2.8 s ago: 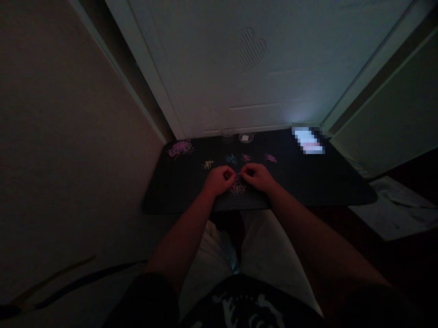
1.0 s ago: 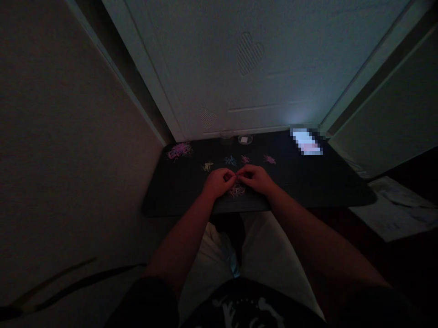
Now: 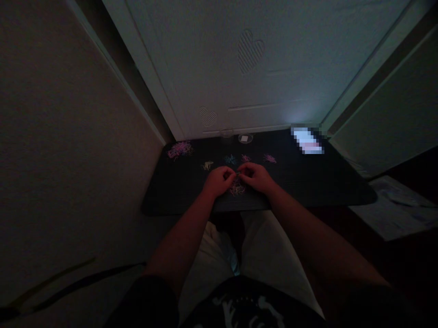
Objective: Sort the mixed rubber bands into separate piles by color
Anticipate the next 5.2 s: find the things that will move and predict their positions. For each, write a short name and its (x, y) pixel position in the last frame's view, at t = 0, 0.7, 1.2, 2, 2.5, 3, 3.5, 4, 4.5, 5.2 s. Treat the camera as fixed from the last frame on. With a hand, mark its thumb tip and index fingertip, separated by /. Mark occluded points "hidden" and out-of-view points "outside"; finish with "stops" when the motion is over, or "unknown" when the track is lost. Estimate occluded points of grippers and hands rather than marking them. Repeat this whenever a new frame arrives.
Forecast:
left hand: (235, 175)/(234, 177) (234, 175)/(234, 177) (237, 178)/(236, 176) (224, 166)/(224, 166) (232, 172)/(231, 173) (228, 169)/(227, 169) (233, 173)/(232, 172) (236, 179)/(236, 178) stops
right hand: (240, 176)/(237, 173) (241, 177)/(240, 178) (240, 178)/(240, 178) (247, 167)/(248, 170) (246, 166)/(246, 168) (246, 167)/(247, 169) (238, 176)/(237, 173) (241, 176)/(241, 177) stops

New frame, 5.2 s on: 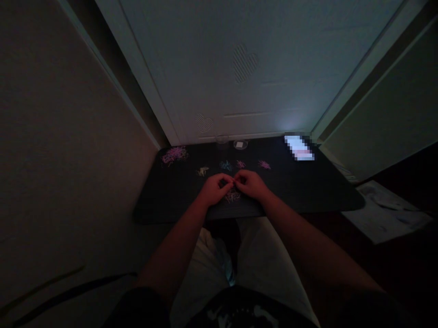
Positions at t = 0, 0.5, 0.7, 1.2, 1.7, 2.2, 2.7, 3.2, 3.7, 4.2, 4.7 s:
small bunch of linked rubber bands: (234, 181) (234, 179) (235, 179) (235, 177) (235, 177) (238, 175) (241, 172) (240, 173) (239, 175) (239, 174) (235, 176)
left hand: (233, 184)/(233, 183) (232, 186)/(233, 179) (232, 186)/(233, 178) (233, 188)/(237, 175) (232, 187)/(236, 174) (233, 188)/(240, 175) (226, 179)/(227, 176) (203, 179)/(204, 170) (205, 181)/(204, 175) (204, 180)/(203, 173) (201, 179)/(199, 169)
right hand: (235, 183)/(235, 183) (237, 181)/(236, 183) (237, 181)/(237, 183) (237, 179)/(237, 182) (237, 179)/(238, 182) (239, 176)/(240, 179) (241, 172)/(243, 177) (241, 173)/(243, 177) (240, 175)/(242, 179) (240, 174)/(242, 178) (240, 182)/(234, 178)

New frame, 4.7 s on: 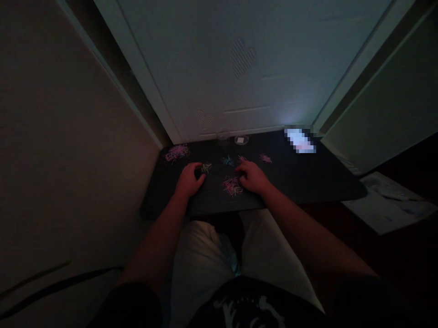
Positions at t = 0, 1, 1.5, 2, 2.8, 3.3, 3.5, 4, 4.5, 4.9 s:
yellow rubber band: (204, 170) (206, 170) (235, 169) (237, 171) (236, 170) (236, 170) (237, 170) (236, 169) (239, 173) (240, 176)
left hand: (204, 175)/(202, 165) (206, 173)/(207, 169) (236, 175)/(238, 171) (237, 178)/(239, 173) (233, 174)/(234, 170) (233, 172)/(235, 169) (233, 172)/(235, 170) (234, 175)/(235, 170) (235, 178)/(238, 175) (236, 181)/(238, 179)

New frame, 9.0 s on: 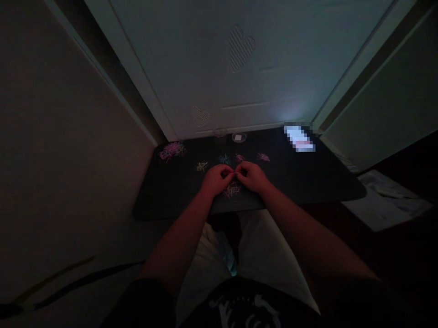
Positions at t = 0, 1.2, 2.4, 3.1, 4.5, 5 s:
right hand: (237, 174)/(237, 175) (235, 173)/(235, 174) (237, 171)/(236, 172) (244, 164)/(243, 167) (241, 165)/(244, 167) (240, 174)/(235, 174)

